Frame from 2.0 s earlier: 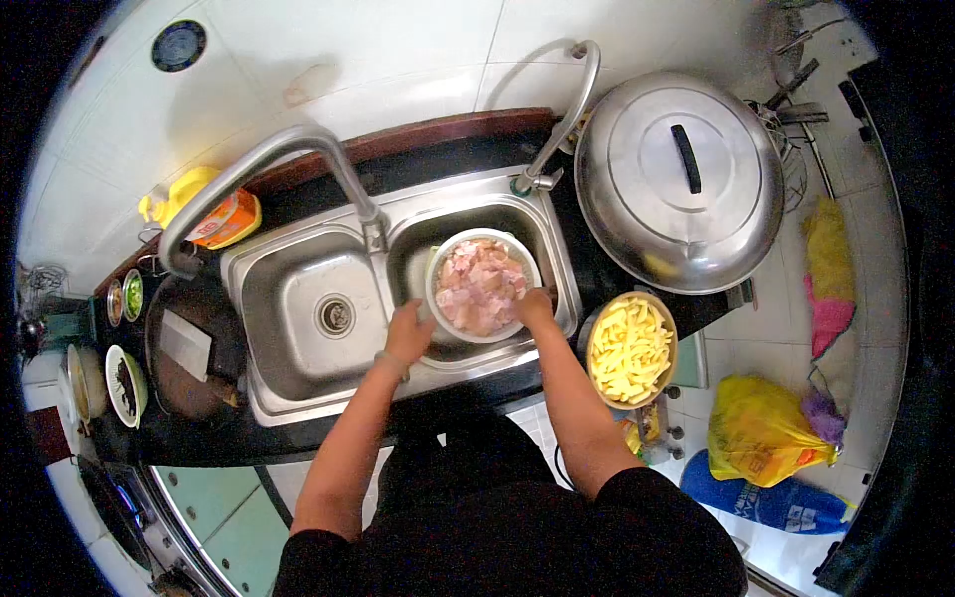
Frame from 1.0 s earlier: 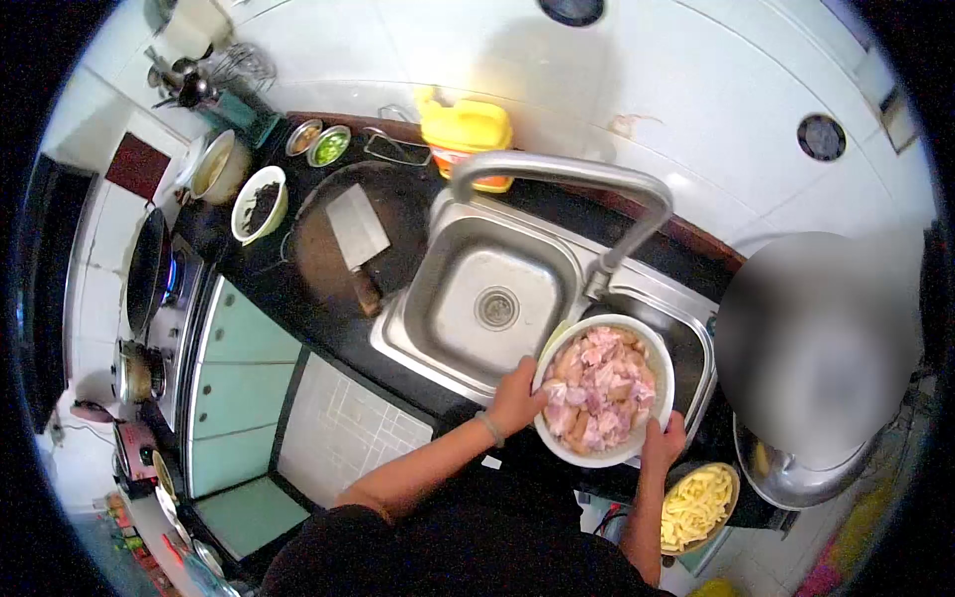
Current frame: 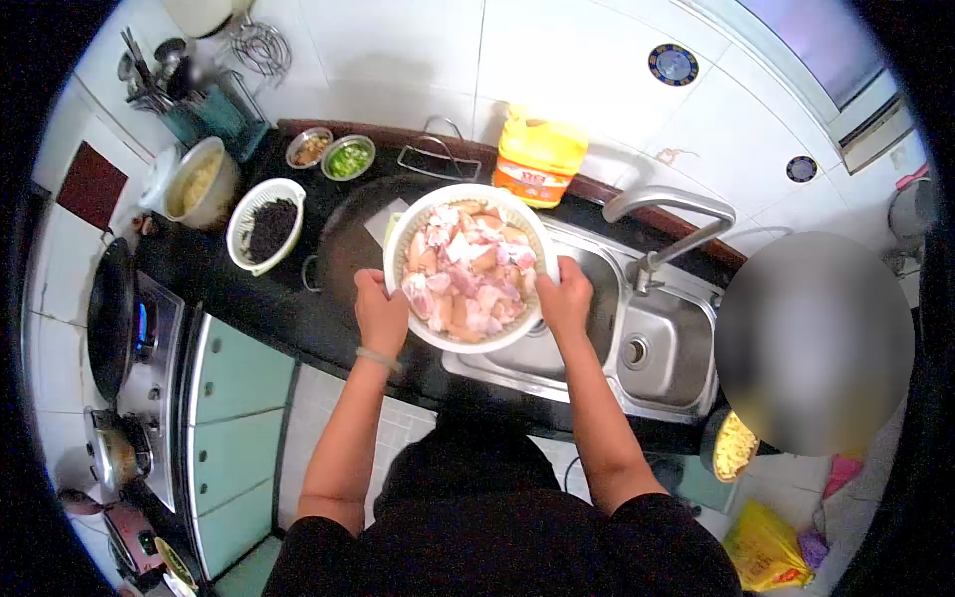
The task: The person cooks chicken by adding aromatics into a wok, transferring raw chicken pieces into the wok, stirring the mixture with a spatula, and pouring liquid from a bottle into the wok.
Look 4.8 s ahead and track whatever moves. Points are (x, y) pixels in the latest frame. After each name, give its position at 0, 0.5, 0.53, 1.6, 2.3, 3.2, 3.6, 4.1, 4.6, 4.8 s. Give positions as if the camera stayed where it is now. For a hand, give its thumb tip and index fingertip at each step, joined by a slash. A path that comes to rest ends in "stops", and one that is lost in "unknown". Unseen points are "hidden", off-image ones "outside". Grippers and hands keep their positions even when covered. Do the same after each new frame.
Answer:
white colander of raw chicken: (470, 269) (430, 231) (430, 229) (531, 283) (588, 321) (591, 328) (590, 330) (582, 325) (558, 327) (562, 316)
light green plastic basin: hidden hidden hidden (430, 204) (465, 225) (455, 222) (409, 209) (385, 200) stops
left hand: (398, 289)/(382, 277) (361, 244)/(344, 233) (361, 243)/(343, 232) (462, 260)/(454, 254) (452, 278)/(448, 257) (432, 269)/(405, 227) (400, 242)/(397, 241) (531, 348)/(527, 317) (510, 359)/(513, 331) (519, 353)/(522, 325)
right hand: (542, 275)/(548, 264) (495, 225)/(508, 217) (493, 225)/(507, 216) (588, 327)/(574, 306) (607, 376)/(601, 358) (606, 379)/(606, 362) (612, 377)/(610, 359) (619, 375)/(617, 352) (601, 362)/(595, 351) (608, 350)/(604, 345)

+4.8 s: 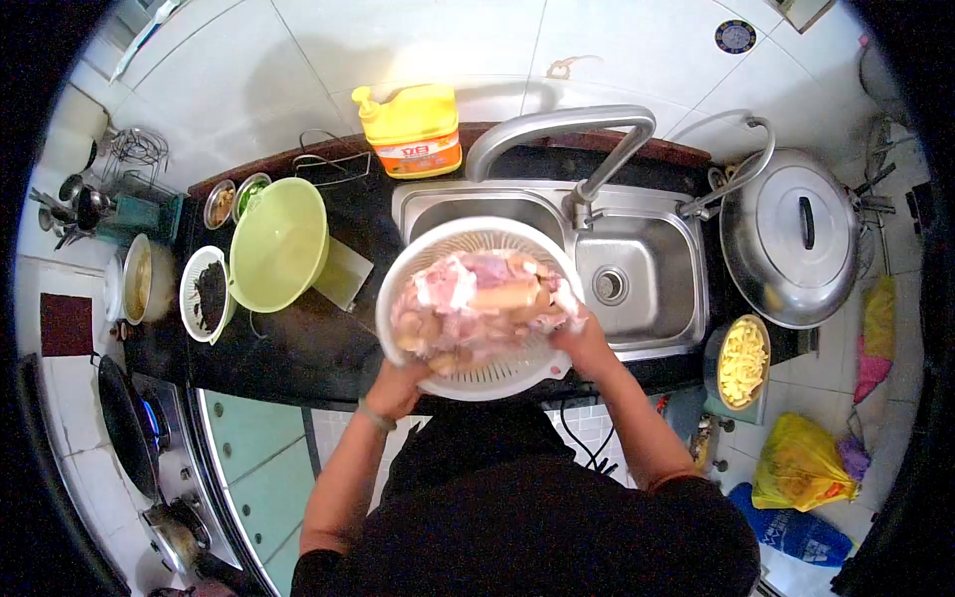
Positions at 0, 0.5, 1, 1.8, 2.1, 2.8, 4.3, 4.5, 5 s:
white colander of raw chicken: (480, 307) (478, 320) (466, 323) (487, 324) (487, 325) (487, 334) (488, 342) (488, 333) (489, 329)
left hand: (438, 366)/(438, 331) (430, 380)/(427, 338) (430, 378)/(429, 339) (443, 383)/(448, 347) (446, 384)/(449, 345) (447, 381)/(452, 348) (451, 396)/(449, 365) (446, 390)/(438, 353) (452, 389)/(445, 352)
right hand: (546, 328)/(544, 319) (548, 342)/(546, 325) (538, 346)/(535, 321) (549, 344)/(541, 329) (552, 344)/(542, 326) (546, 348)/(538, 332) (545, 352)/(543, 338) (561, 337)/(560, 320) (561, 343)/(559, 324)

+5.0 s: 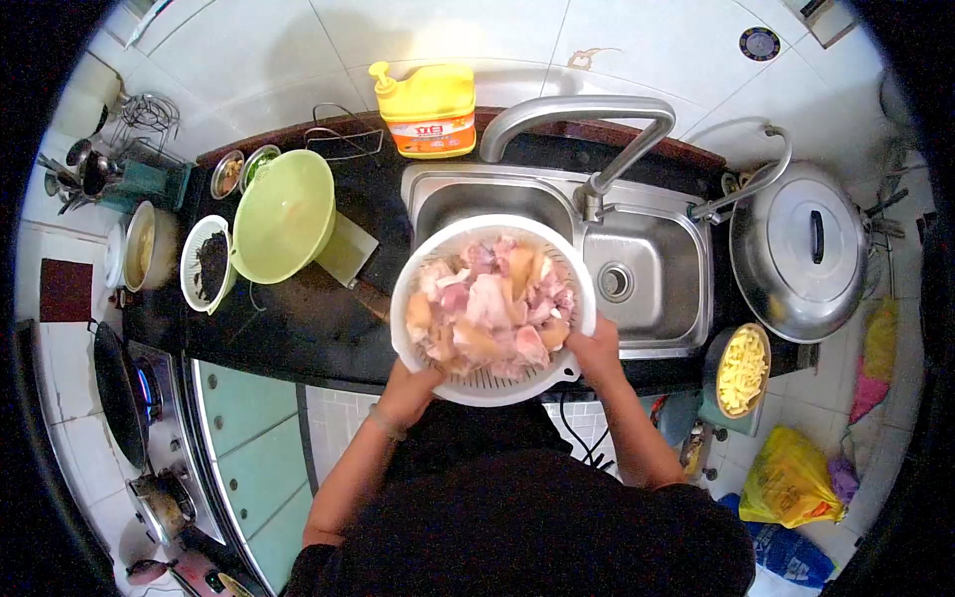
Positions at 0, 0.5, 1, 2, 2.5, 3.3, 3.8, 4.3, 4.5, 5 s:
white colander of raw chicken: (492, 309) (491, 328) (491, 306) (483, 307) (474, 309) (274, 211) stops
steel faucet lever: (592, 209) (592, 209) (592, 209) (592, 209) (592, 209) (592, 209) (592, 209) (585, 210) (572, 212) (576, 215)
left hand: (450, 369)/(445, 330) (448, 379)/(452, 352) (449, 365)/(449, 329) (441, 367)/(442, 340) (432, 373)/(432, 345) (264, 258)/(265, 238) (261, 320)/(269, 320) (380, 464)/(366, 464) (403, 489)/(389, 489) (400, 467)/(393, 474)
right hand: (564, 330)/(563, 311) (549, 344)/(547, 327) (557, 322)/(552, 301) (546, 323)/(548, 305) (541, 319)/(539, 303) (539, 324)/(533, 316) (547, 283)/(543, 275) (594, 226)/(595, 224) (552, 221)/(552, 212) (521, 233)/(519, 228)

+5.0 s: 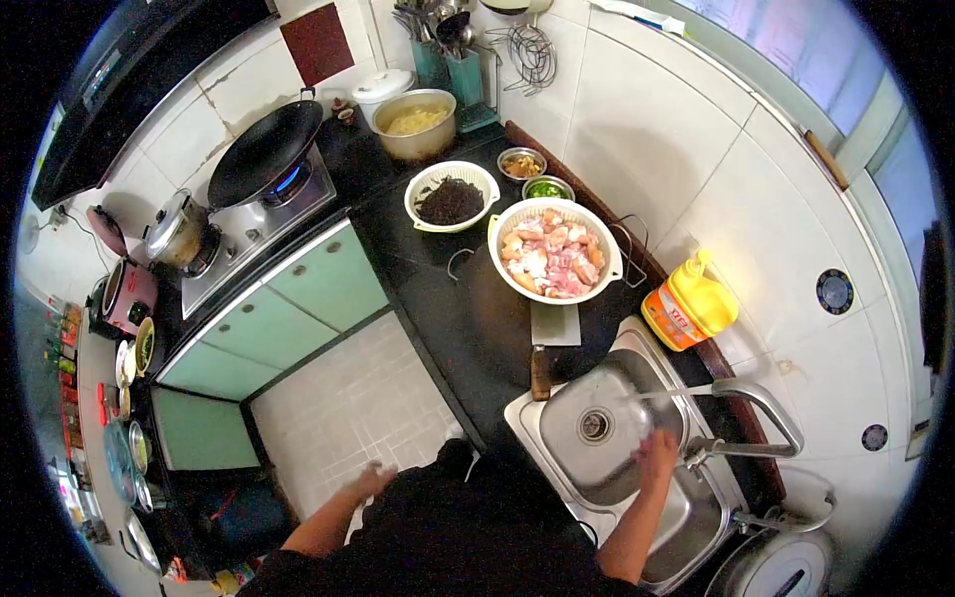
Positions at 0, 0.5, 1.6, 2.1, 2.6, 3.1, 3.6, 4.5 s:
small steel bowl for aromatics: (521, 164) (521, 164) (521, 164) (520, 160) (366, 172) (333, 187) (355, 182) (392, 183)
chopped ginger and garlic: (521, 167) (521, 167) (521, 167) (519, 162) (369, 176) (334, 188) (359, 188) (395, 188)
left hand: (393, 468)/(377, 464) (378, 467)/(372, 470) (293, 404)/(291, 407) (286, 331)/(287, 331) (316, 180)/(327, 184) (313, 200)/(309, 202) (335, 193)/(335, 194) (370, 193)/(366, 193)
right hand: (655, 432)/(655, 428) (701, 457)/(682, 472) (515, 169)/(516, 171) (521, 167)/(522, 168) (380, 173)/(382, 178) (322, 197)/(336, 171) (363, 172)/(365, 171) (402, 200)/(410, 196)

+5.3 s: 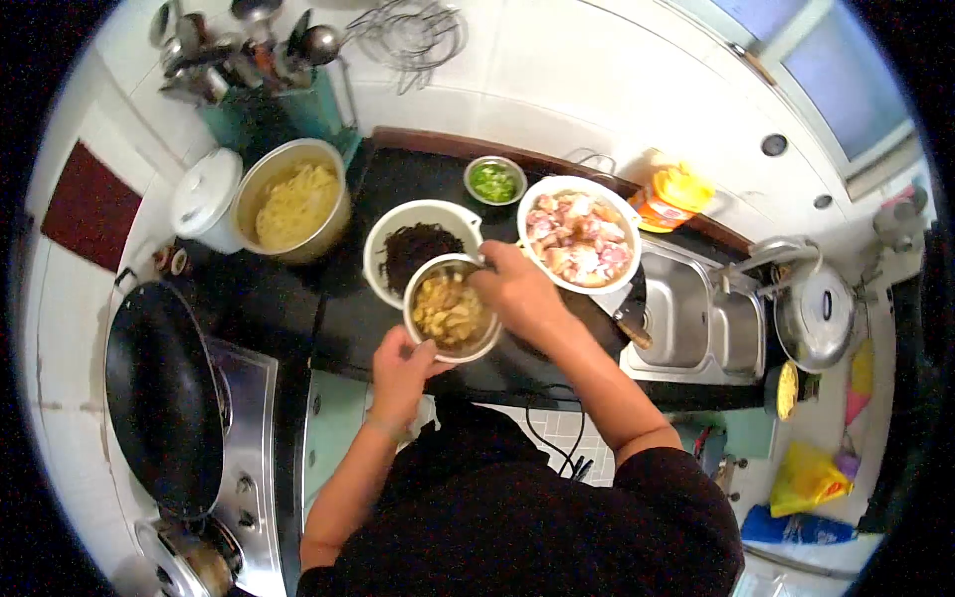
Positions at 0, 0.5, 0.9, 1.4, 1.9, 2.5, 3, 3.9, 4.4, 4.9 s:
small steel bowl for aromatics: (454, 307) (445, 314) (439, 320) (303, 360) (151, 420) (127, 410) (156, 344) (291, 329) (294, 319) (294, 304)
chopped ginger and garlic: (449, 309) (443, 315) (438, 318) (337, 342) (165, 409) (186, 409) stops
left hand: (432, 342)/(432, 340) (422, 347)/(419, 353) (419, 352)/(414, 360) (296, 406)/(296, 389) (150, 438)/(145, 435) (141, 441)/(134, 431) (163, 391)/(159, 382) (292, 365)/(292, 354) (299, 344)/(300, 336) (316, 369)/(318, 369)
right hand: (488, 290)/(482, 278) (519, 279)/(514, 267) (458, 340)/(460, 326) (589, 223)/(595, 214) (596, 229)/(609, 231) (605, 242)/(619, 243) (609, 249)/(610, 243) (587, 247)/(586, 230) (626, 229)/(623, 224) (575, 200)/(575, 195)

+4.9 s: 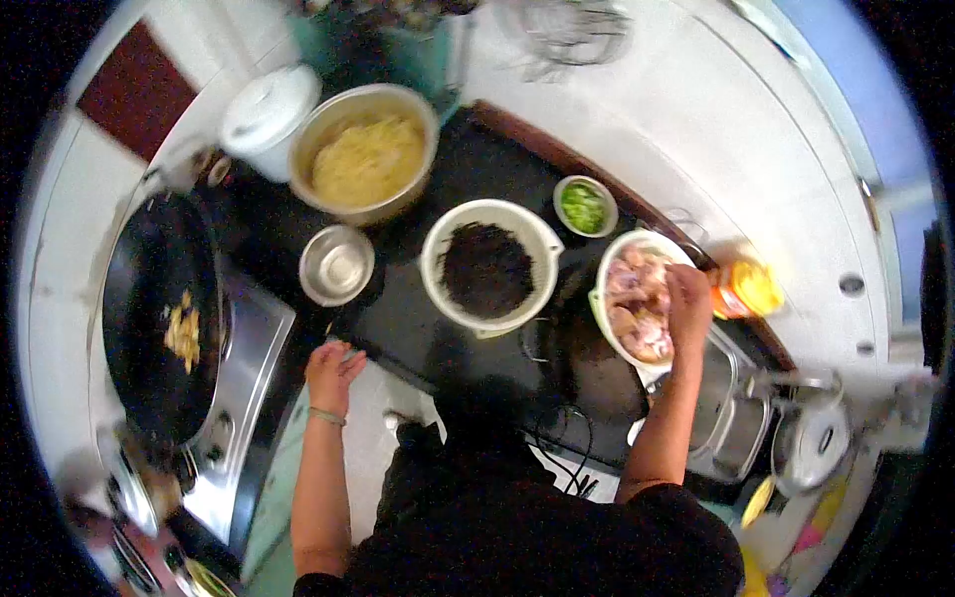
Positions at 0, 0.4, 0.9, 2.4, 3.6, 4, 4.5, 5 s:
oil bottle with red cap: hidden hidden hidden (404, 396) (105, 313) (99, 291) (69, 306) (70, 319)
left hand: (338, 346)/(339, 345) (356, 483)/(370, 486) (457, 551)/(457, 550) (461, 516)/(439, 511) (365, 542)/(365, 536) (381, 549)/(385, 547) (349, 545)/(352, 542) (355, 548)/(358, 545)
right hand: (669, 277)/(671, 270) (463, 356)/(450, 342) (454, 473)/(440, 456) (417, 385)/(413, 399) (135, 353)/(133, 318) (117, 321)/(118, 286) (85, 333)/(82, 298) (96, 355)/(87, 323)

